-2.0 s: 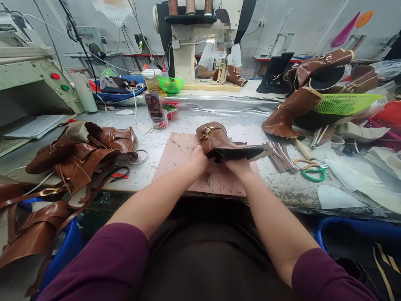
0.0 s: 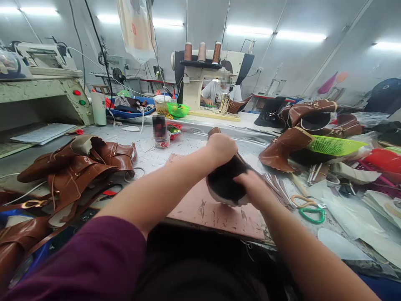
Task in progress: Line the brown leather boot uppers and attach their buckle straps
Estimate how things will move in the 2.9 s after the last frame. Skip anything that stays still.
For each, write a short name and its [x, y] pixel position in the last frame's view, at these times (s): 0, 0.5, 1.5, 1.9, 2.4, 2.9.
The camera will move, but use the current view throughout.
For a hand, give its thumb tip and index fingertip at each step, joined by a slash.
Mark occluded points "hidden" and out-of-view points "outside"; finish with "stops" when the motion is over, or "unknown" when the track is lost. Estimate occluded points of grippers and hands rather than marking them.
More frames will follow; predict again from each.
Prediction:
brown leather boot upper with black lining: [226, 173] [221, 182] [203, 179] [213, 180] [214, 181] [215, 183]
left hand: [226, 149]/[226, 149] [200, 174]/[200, 165] [190, 195]/[193, 204] [197, 206]/[196, 205] [197, 197]/[196, 199] [196, 204]/[194, 204]
right hand: [230, 180]/[226, 181] [221, 191]/[216, 185] [201, 201]/[197, 199] [214, 211]/[221, 216] [219, 201]/[219, 202] [215, 212]/[221, 213]

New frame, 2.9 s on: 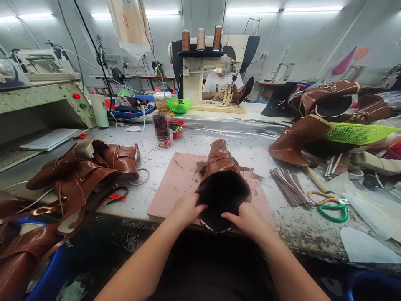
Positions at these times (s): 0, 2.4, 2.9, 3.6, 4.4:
brown leather boot upper with black lining: [222, 182] [218, 185] [205, 184] [219, 191] [220, 178]
left hand: [204, 205]/[201, 205] [210, 227]/[212, 204] [187, 230]/[186, 229] [211, 202]/[211, 186] [198, 189]/[205, 186]
right hand: [225, 213]/[231, 214] [221, 213]/[216, 194] [242, 231]/[233, 227] [242, 183]/[237, 168] [235, 188]/[225, 184]

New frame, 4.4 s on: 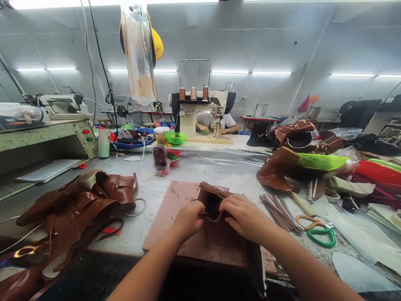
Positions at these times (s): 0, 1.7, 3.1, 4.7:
brown leather boot upper with black lining: [216, 205] [207, 298] [201, 210] [208, 213]
right hand: [230, 215]/[221, 211] outside/[234, 293] [195, 244]/[190, 218] [204, 241]/[201, 230]

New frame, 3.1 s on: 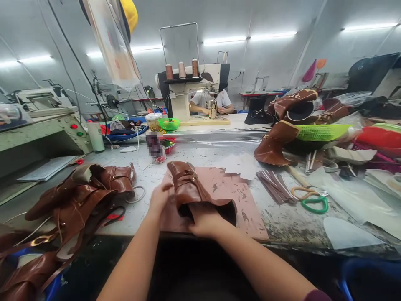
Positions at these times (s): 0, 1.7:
right hand: [191, 224]/[185, 202] [199, 221]/[197, 211]

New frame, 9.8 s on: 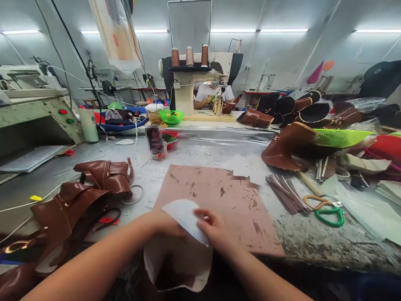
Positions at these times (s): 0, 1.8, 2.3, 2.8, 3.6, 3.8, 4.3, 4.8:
brown leather boot upper with loose strap: [177, 259] [156, 248] [185, 228] [186, 222] [230, 180] [215, 213] [212, 230] [210, 222]
white half-moon toe reinforcement piece: [187, 217] [164, 203] hidden hidden hidden hidden hidden hidden
left hand: [182, 236]/[194, 225] [148, 243]/[143, 247] unknown
right hand: [200, 223]/[194, 214] [226, 209]/[220, 196] [220, 240]/[208, 207] [225, 213]/[219, 202] [257, 152]/[257, 133] [240, 186]/[241, 171] [274, 193]/[273, 175] unknown

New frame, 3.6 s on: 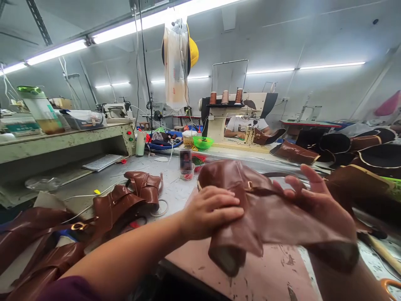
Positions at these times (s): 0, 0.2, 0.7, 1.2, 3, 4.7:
brown leather boot upper with loose strap: [257, 213] [238, 248] [232, 265] [231, 255] [237, 265] [237, 267]
left hand: [231, 225]/[241, 217] [218, 287]/[229, 295] [183, 254]/[189, 253] [212, 272]/[216, 272] outside [250, 288]/[244, 278]
right hand: [291, 191]/[292, 171] [269, 224]/[273, 209] [314, 245]/[315, 223] unknown

